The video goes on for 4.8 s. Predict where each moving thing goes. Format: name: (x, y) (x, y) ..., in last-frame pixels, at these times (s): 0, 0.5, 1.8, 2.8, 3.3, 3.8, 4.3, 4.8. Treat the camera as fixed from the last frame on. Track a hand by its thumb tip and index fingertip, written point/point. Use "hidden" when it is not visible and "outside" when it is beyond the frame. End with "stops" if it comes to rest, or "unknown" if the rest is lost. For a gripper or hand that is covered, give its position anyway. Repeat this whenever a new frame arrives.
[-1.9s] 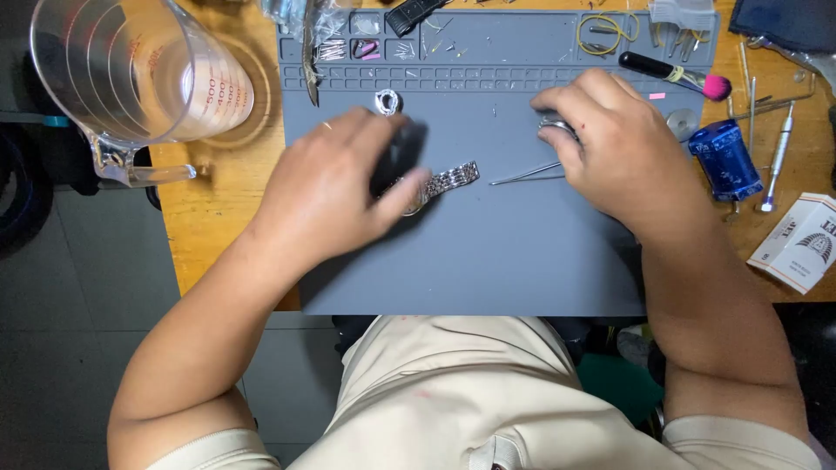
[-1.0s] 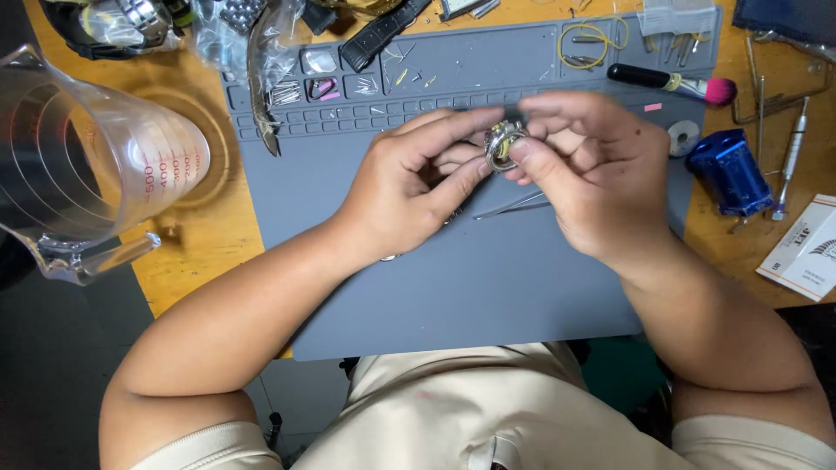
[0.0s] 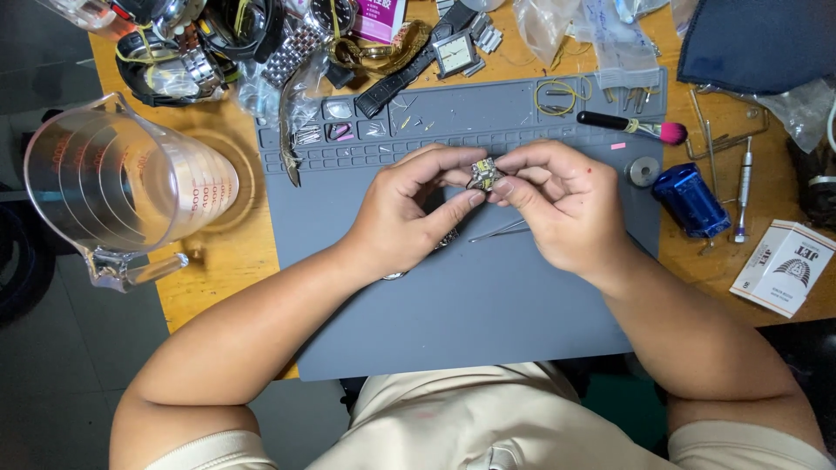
coiled metal watch bracelet with yellow binding: (483, 175) (483, 176) (463, 166) (489, 178) (492, 180) (484, 195) (475, 184) (471, 190)
silver watch case: (486, 175) (486, 175) (505, 158) (488, 172) (492, 175) (484, 190) (474, 180) (471, 186)
left hand: (479, 194)/(482, 153) (482, 196)/(481, 157) (465, 183)/(466, 146) (482, 201)/(476, 161) (472, 197)/(483, 162) (477, 209)/(485, 175) (475, 203)/(476, 173) (482, 209)/(467, 193)
right hand: (504, 180)/(501, 165) (509, 178)/(501, 169) (522, 156)/(519, 149) (490, 194)/(507, 175) (489, 202)/(509, 173) (473, 210)/(491, 193) (490, 190)/(485, 179) (582, 115)/(576, 94)

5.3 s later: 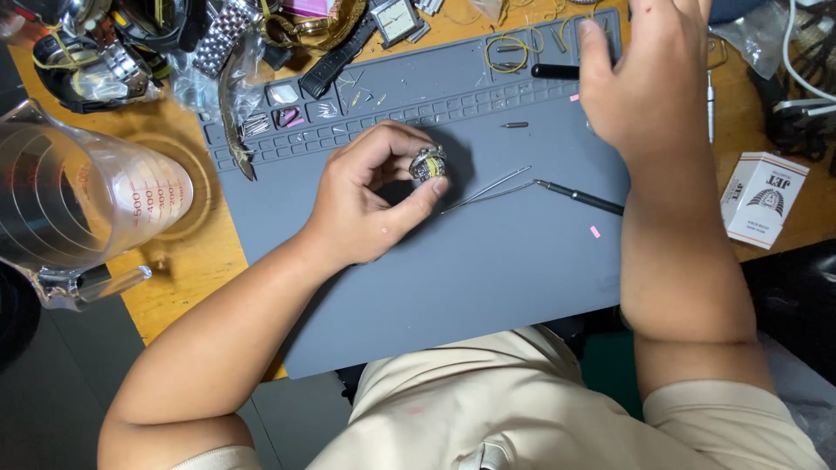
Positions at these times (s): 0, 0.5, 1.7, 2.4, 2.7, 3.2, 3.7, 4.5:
coiled metal watch bracelet with yellow binding: (428, 166) (428, 159) (413, 151) (420, 158) (427, 169) (426, 170) (391, 129) (434, 174)
silver watch case: (427, 162) (427, 155) (413, 147) (422, 150) (428, 166) (427, 164) (392, 123) (435, 169)
yellow rubber band: (507, 54) (507, 54) (498, 53) (453, 129) (440, 144) (436, 173) (432, 148) (465, 160)
left hand: (443, 182)/(427, 169) (440, 176)/(426, 154) (426, 165)/(416, 141) (427, 171)/(429, 140) (432, 174)/(434, 148) (431, 177)/(438, 146) (412, 144)/(397, 109) (437, 182)/(448, 151)
right hand: (588, 27)/outside (763, 41)/(719, 33) (513, 62)/(524, 66) (468, 140)/(462, 148) (456, 166)/(449, 168) (455, 186)/(446, 191) (447, 193)/(469, 191) (487, 148)/(506, 174)

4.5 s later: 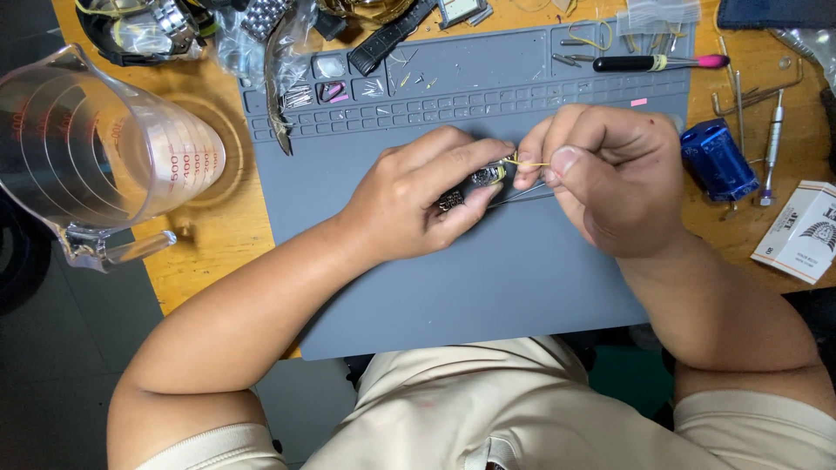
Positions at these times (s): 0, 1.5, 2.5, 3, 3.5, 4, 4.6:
coiled metal watch bracelet with yellow binding: (487, 175) (486, 169) (477, 162) (455, 134) (445, 113) (465, 151) (443, 133)
silver watch case: (490, 170) (488, 164) (479, 154) (458, 126) (444, 106) (466, 147) (445, 130)
yellow rubber band: (525, 164) (509, 157) (479, 186) (484, 154) (485, 158) (505, 178) (506, 163)
left hand: (489, 183)/(506, 152) (487, 179)/(503, 146) (475, 171)/(488, 142) (466, 149)/(455, 111) (462, 132)/(438, 102) (482, 161)/(491, 121) (466, 141)/(460, 109)
right hand: (551, 153)/(566, 184) (532, 145)/(527, 177) (486, 214)/(486, 212) (503, 185)/(517, 201) (498, 197)/(518, 217) (498, 198)/(536, 224) (533, 196)/(563, 232)

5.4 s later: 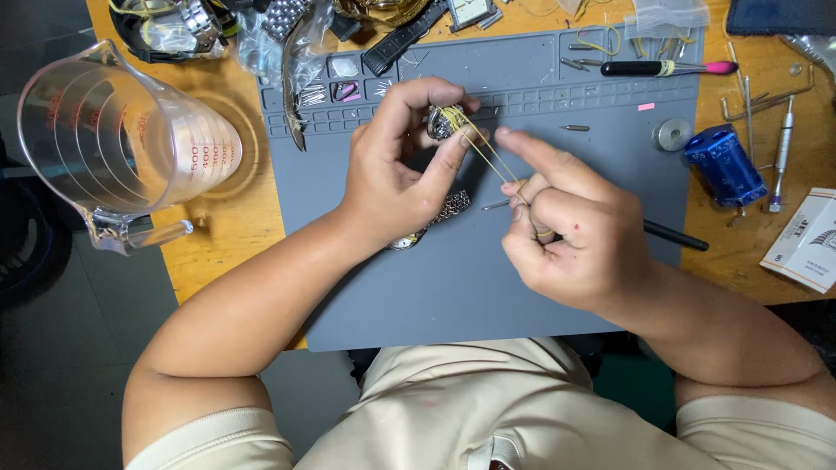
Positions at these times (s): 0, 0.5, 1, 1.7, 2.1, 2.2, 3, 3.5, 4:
coiled metal watch bracelet with yellow binding: (445, 123) (463, 142) (480, 155) (489, 165) (488, 168) (488, 170) (475, 144) (468, 132) (469, 130)
silver watch case: (447, 120) (464, 140) (477, 154) (490, 161) (487, 165) (487, 167) (481, 147) (475, 136) (475, 133)
yellow rubber band: (487, 154) (498, 163) (495, 159) (503, 174) (516, 164) (517, 165) (508, 155) (502, 149) (494, 155)
left hand: (469, 134)/(456, 98) (484, 166)/(468, 123) (496, 175)/(479, 141) (493, 185)/(506, 150) (498, 186)/(501, 156) (499, 189)/(502, 161) (473, 157)/(484, 124) (459, 142)/(472, 107) (459, 140)/(468, 106)
right hand: (527, 206)/(548, 236) (524, 192)/(544, 222) (479, 183)/(510, 200) (505, 177)/(528, 194) (516, 174)/(562, 199) (523, 168)/(567, 198) (533, 176)/(568, 203) (517, 177)/(544, 199) (498, 180)/(528, 207)

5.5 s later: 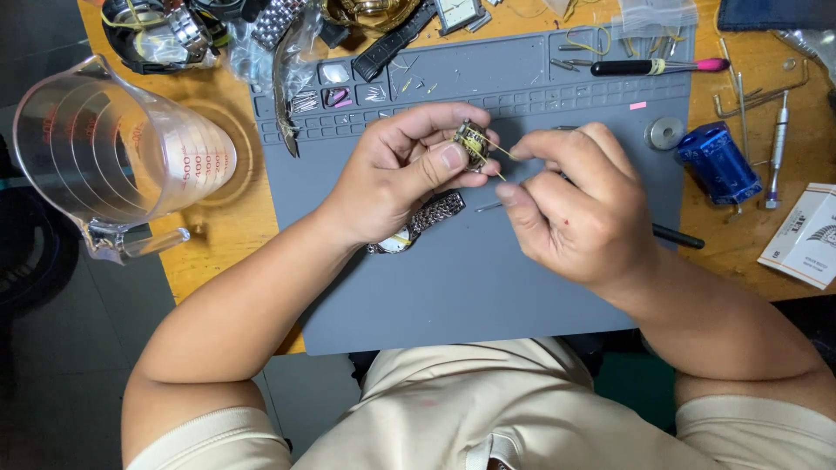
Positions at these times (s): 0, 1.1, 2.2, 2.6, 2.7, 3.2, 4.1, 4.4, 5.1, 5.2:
coiled metal watch bracelet with yellow binding: (470, 144) (471, 144) (472, 153) (477, 148) (480, 147) (474, 176) (478, 183) (480, 189) (458, 131) (458, 131)
silver watch case: (472, 140) (472, 140) (473, 151) (480, 147) (483, 145) (476, 172) (480, 179) (481, 184) (459, 127) (459, 127)
yellow rubber band: (492, 153) (484, 156) (481, 155) (486, 148) (489, 147) (485, 175) (493, 184) (493, 188) (499, 155) (499, 155)
left hand: (461, 156)/(485, 118) (459, 154)/(476, 115) (465, 167)/(471, 124) (473, 161)/(473, 130) (477, 158)/(474, 133) (482, 193)/(501, 156) (485, 201)/(504, 173) (484, 204)/(512, 166) (445, 143)/(478, 106) (445, 144)/(478, 107)
right hand: (507, 181)/(545, 207) (481, 180)/(505, 201) (480, 174)/(487, 186) (490, 170)/(497, 174) (493, 167)/(498, 171) (494, 179)/(505, 184) (490, 203)/(505, 203) (486, 208)/(508, 206) (536, 197)/(532, 195) (560, 195)/(540, 202)

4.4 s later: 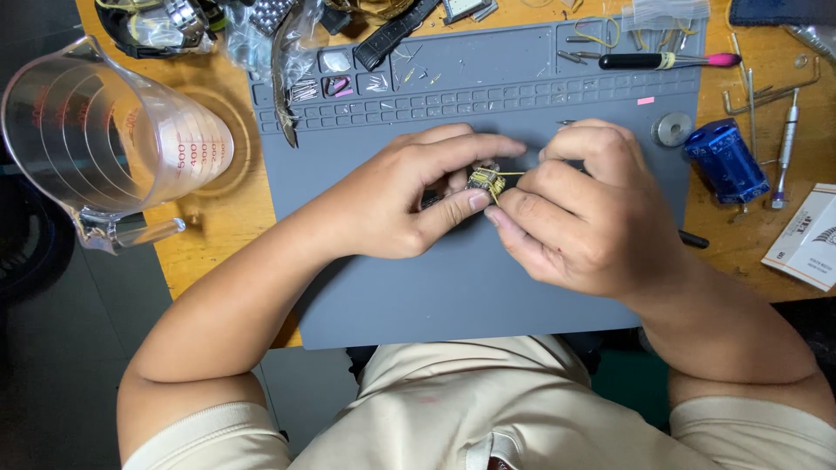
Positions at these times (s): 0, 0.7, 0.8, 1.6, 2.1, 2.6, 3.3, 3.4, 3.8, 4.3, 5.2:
coiled metal watch bracelet with yellow binding: (485, 181) (463, 121) (463, 121) (454, 112) (440, 100) (442, 99) (464, 126) (471, 131) (472, 130) (476, 144) (489, 153)
silver watch case: (486, 176) (465, 117) (464, 117) (455, 108) (442, 96) (445, 96) (467, 126) (473, 132) (475, 134) (478, 148) (494, 157)
yellow rubber band: (498, 180) (504, 146) (505, 146) (485, 140) (485, 138) (466, 134) (494, 139) (494, 140) (488, 130) (491, 144) (499, 145)
left hand: (488, 196)/(518, 158) (450, 132)/(484, 96) (450, 133)/(484, 96) (437, 116)/(473, 82) (423, 99)/(456, 66) (425, 99)/(452, 63) (449, 133)/(477, 95) (453, 136)/(481, 99) (456, 139)/(481, 97) (457, 150)/(484, 116) (474, 171)/(497, 139)
right hand: (490, 200)/(512, 199) (542, 190)/(538, 188) (568, 188)/(547, 195) (494, 218)/(494, 200) (507, 208)/(502, 196) (471, 212)/(468, 197) (531, 162)/(526, 148) (525, 163)/(514, 141) (518, 164)/(504, 149) (504, 176)/(507, 169) (523, 174)/(525, 166)

